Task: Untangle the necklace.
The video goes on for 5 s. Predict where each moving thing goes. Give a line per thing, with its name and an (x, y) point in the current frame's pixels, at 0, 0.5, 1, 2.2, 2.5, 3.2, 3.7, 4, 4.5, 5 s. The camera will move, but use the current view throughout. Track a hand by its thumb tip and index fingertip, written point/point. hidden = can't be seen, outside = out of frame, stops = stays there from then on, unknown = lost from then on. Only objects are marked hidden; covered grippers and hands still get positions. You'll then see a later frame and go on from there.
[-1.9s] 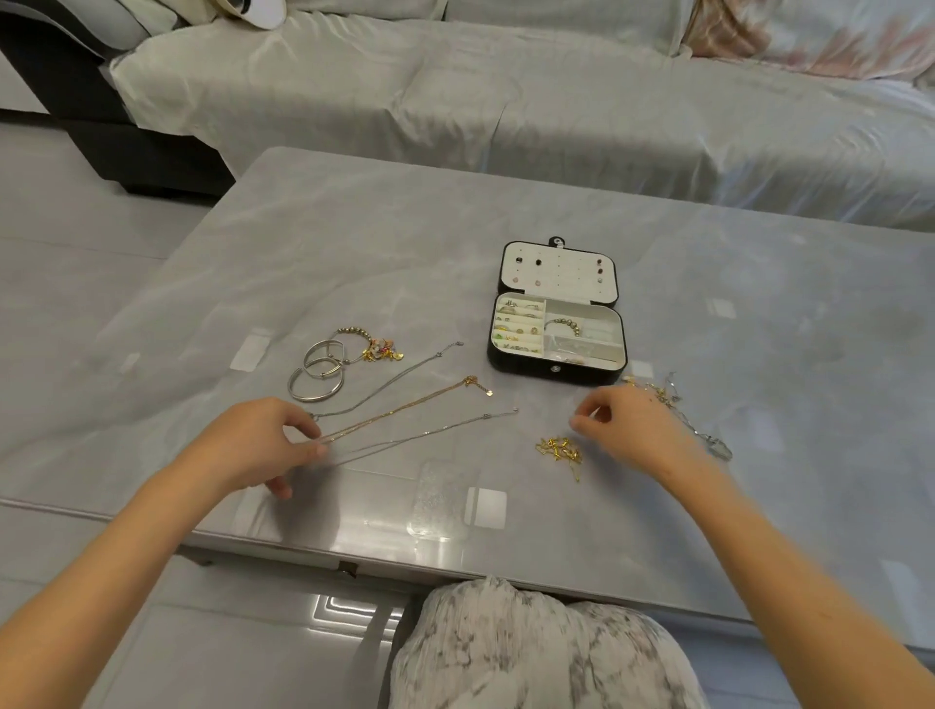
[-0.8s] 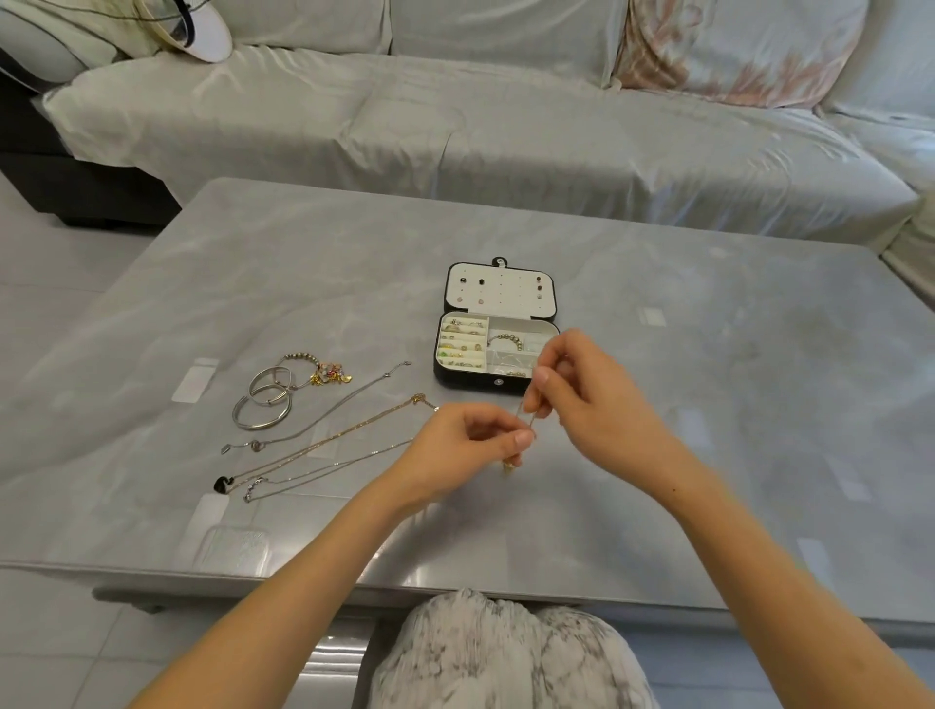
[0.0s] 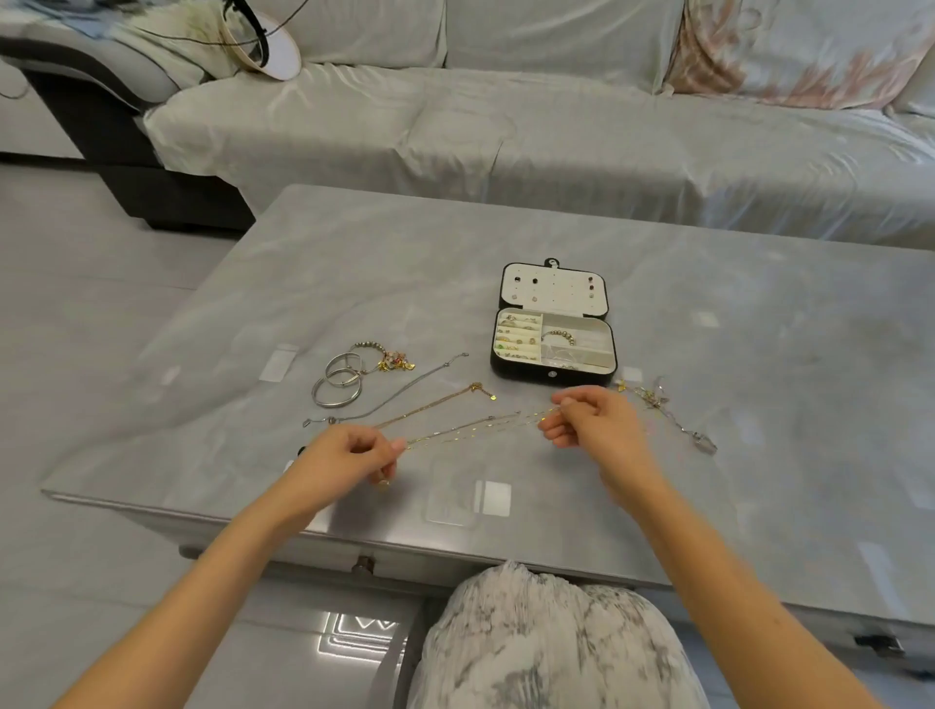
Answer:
gold chain necklace with gold pendant: (460, 434) (437, 464) (472, 453) stops
tangled silver and gold pendant necklaces: (660, 405) (660, 405) (660, 405) (677, 435) (670, 449) (665, 453) (659, 450) stops
left hand: (409, 440)/(394, 476) (381, 469)/(352, 481) (473, 406)/(459, 410) (634, 434)/(625, 425) (630, 416)/(621, 422) (587, 435)/(587, 434) (636, 418)/(628, 422) (660, 424)/(649, 415) (640, 406)/(641, 404) (644, 427)/(652, 425)
right hand: (570, 404)/(550, 400) (538, 422)/(534, 421) (593, 415)/(582, 416) (665, 481)/(691, 482) (689, 460)/(694, 470) (657, 449)/(664, 453) (673, 437)/(670, 437) (661, 423)/(662, 415) (689, 422)/(693, 423) (727, 434)/(712, 429)

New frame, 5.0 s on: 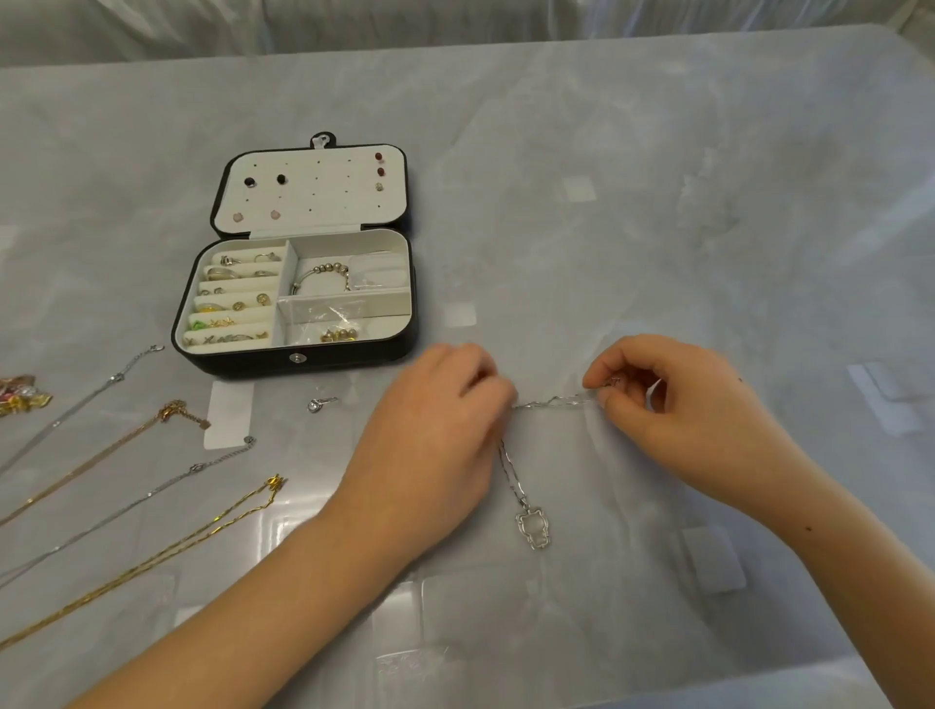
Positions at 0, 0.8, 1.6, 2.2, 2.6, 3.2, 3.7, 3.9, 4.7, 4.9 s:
tangled silver and gold pendant necklaces: (508, 431) (514, 473) (522, 461) (511, 451) (501, 444) (490, 456) (506, 452) (503, 454) (504, 443) (493, 441)
left hand: (478, 409)/(487, 405) (476, 490)/(468, 491) (516, 462)/(519, 463) (491, 422)/(497, 434) (475, 405)/(483, 418) (465, 415)/(468, 433) (502, 459)/(497, 463) (499, 444)/(499, 460) (496, 437)/(502, 449) (489, 433)/(497, 451)
right hand: (609, 392)/(582, 393) (572, 460)/(577, 474) (516, 425)/(527, 431) (522, 450)/(532, 463) (529, 452)/(540, 466) (503, 469)/(496, 467) (515, 444)/(495, 461) (513, 442)/(494, 463) (516, 435)/(503, 446) (506, 437)/(494, 433)

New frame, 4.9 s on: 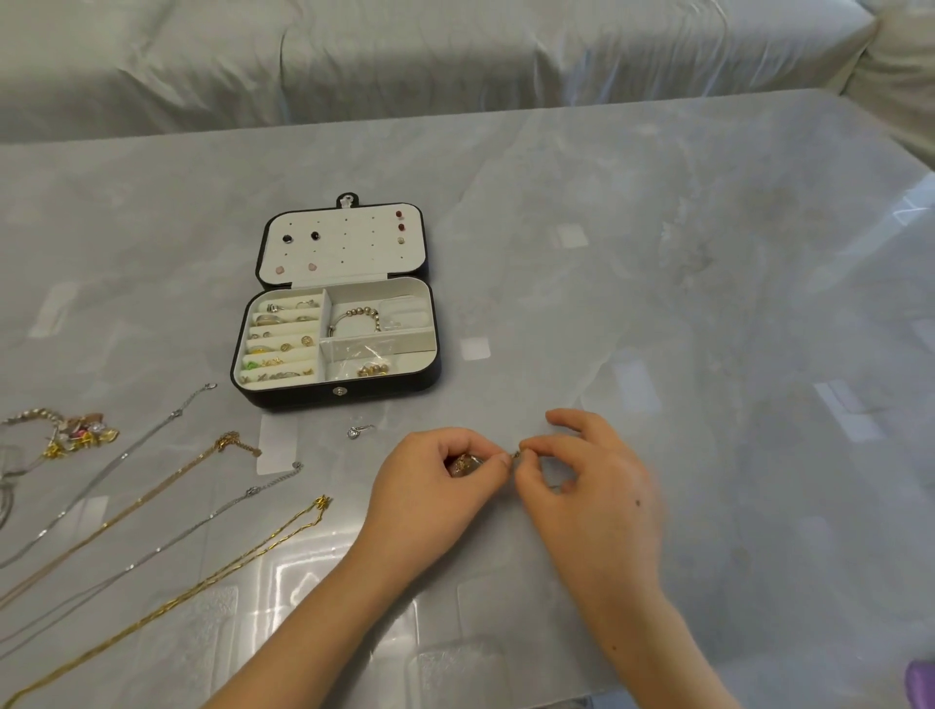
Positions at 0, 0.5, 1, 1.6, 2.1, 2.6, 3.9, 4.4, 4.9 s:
tangled silver and gold pendant necklaces: (513, 459) (516, 451) (522, 464) (522, 467) (498, 480) (478, 474) (510, 435) (495, 489) (496, 490)
left hand: (510, 451)/(518, 467) (485, 433)/(495, 454) (475, 410)/(484, 421) (491, 392)/(488, 434) (458, 360)/(503, 426) (482, 383)/(524, 396) (499, 455)/(477, 448) (429, 503)/(446, 492) (444, 486)/(452, 490)
right hand: (524, 455)/(513, 452) (548, 446)/(546, 454) (558, 465)/(553, 479) (557, 475)/(552, 488) (553, 475)/(552, 486) (510, 464)/(505, 419) (521, 472)/(537, 461) (540, 531)/(571, 547) (571, 494)/(592, 507)

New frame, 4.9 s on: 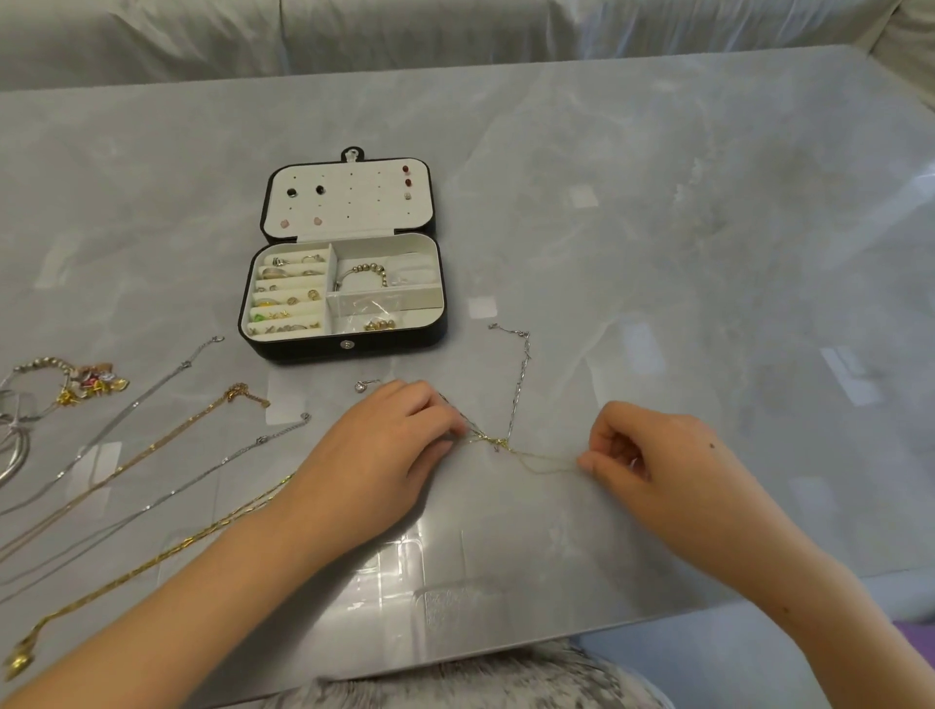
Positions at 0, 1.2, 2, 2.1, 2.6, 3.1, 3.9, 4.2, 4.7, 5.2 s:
tangled silver and gold pendant necklaces: (501, 443) (501, 442) (482, 431) (482, 420) (493, 381) (483, 417) (459, 453) (461, 454) (460, 449) (478, 452)
left hand: (450, 437)/(458, 443) (484, 365)/(492, 368) (429, 397)/(428, 415) (429, 394)/(438, 403) (513, 337)/(513, 339) (481, 345)/(478, 352) (426, 468)/(408, 474) (493, 583)/(485, 551) (420, 383)/(418, 393) (430, 439)/(412, 433)
right hand: (574, 447)/(595, 459) (590, 449)/(585, 442) (499, 443)/(502, 429) (500, 439)/(497, 432) (475, 470)/(476, 400) (540, 559)/(454, 493) (524, 447)/(534, 436) (526, 444)/(536, 453) (525, 435)/(536, 450) (542, 440)/(555, 455)

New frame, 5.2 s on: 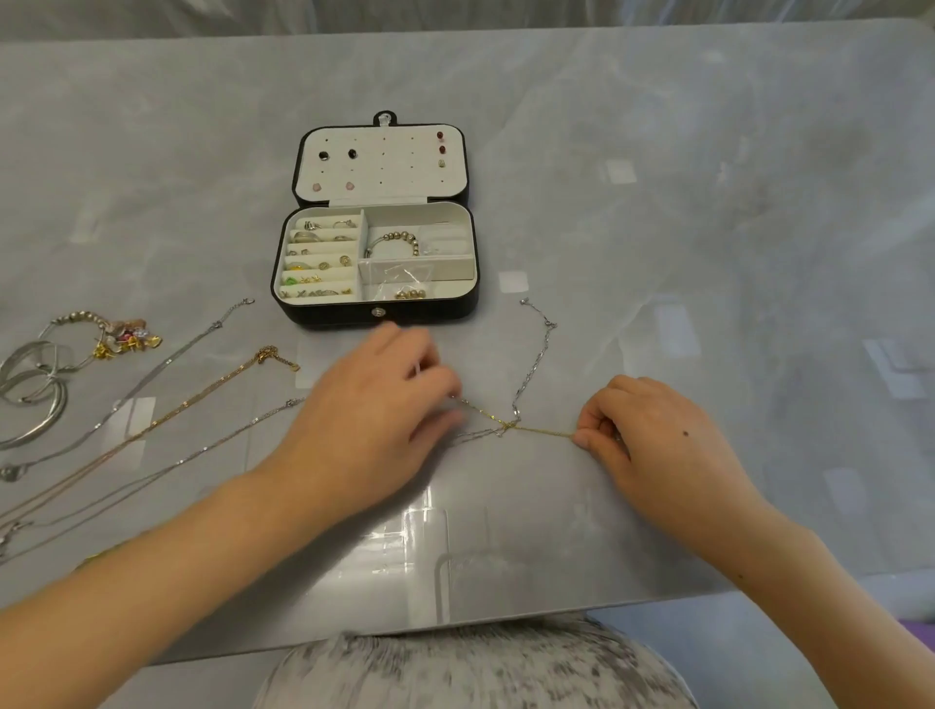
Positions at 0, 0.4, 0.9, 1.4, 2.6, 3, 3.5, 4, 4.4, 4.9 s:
tangled silver and gold pendant necklaces: (505, 425) (525, 446) (531, 414) (531, 407) (523, 437) (521, 426) (515, 422) stops
left hand: (459, 410)/(439, 403) (432, 475)/(428, 482) (471, 357)/(464, 373) (469, 351)/(461, 349) (524, 447)/(519, 438) (522, 434)/(523, 430) (526, 434)/(521, 426) (518, 442)/(511, 432) (514, 421)/(516, 429) (508, 422)/(512, 423)
right hand: (570, 418)/(582, 433) (589, 425)/(602, 441) (590, 424)/(603, 440) (582, 435)/(597, 440) (547, 409)/(551, 424) (544, 412)/(545, 413) (526, 417)/(522, 425) (532, 418)/(541, 440) (537, 410)/(547, 437) (523, 413)/(531, 433)

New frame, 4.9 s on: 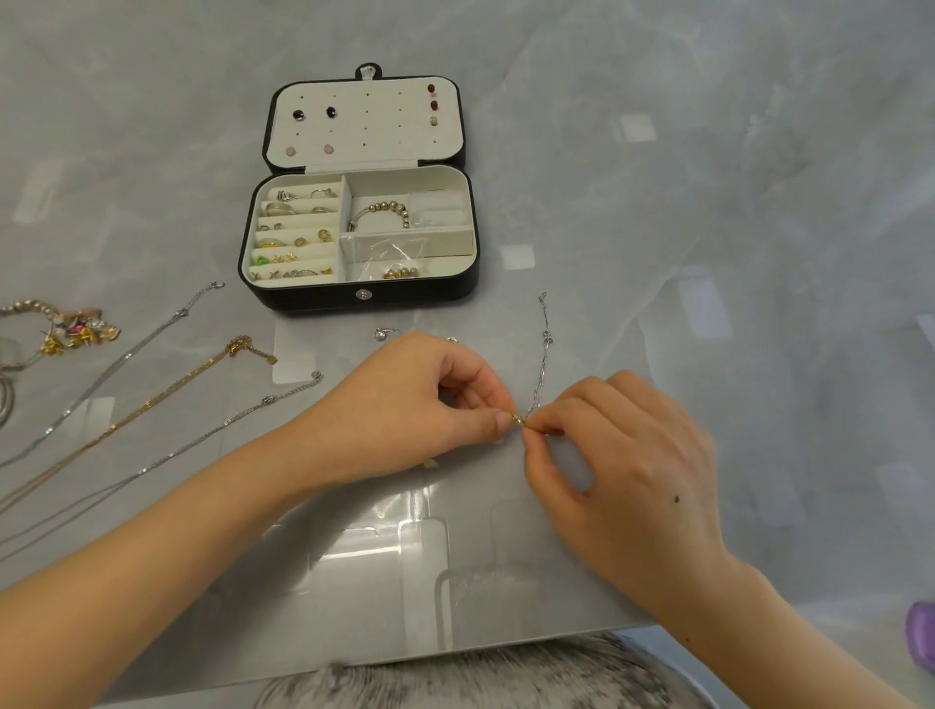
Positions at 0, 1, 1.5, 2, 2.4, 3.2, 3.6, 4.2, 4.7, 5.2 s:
tangled silver and gold pendant necklaces: (520, 420) (518, 416) (522, 410) (513, 412) (509, 408) (509, 409) (511, 413) (502, 409) (503, 405) (500, 400)
left hand: (515, 421)/(520, 422) (516, 424)/(516, 427) (516, 408)/(518, 422) (507, 403)/(521, 411) (510, 395)/(519, 412) (503, 398)/(517, 415) (505, 408)/(515, 419) (497, 402)/(508, 416) (495, 406)/(500, 414) (496, 407)/(501, 408)
right hand: (533, 411)/(543, 432) (521, 420)/(527, 437) (526, 419)/(523, 424) (509, 413)/(520, 440) (520, 403)/(525, 412) (524, 400)/(520, 415) (523, 407)/(528, 423) (516, 399)/(520, 417) (517, 419)/(522, 427) (506, 408)/(492, 400)

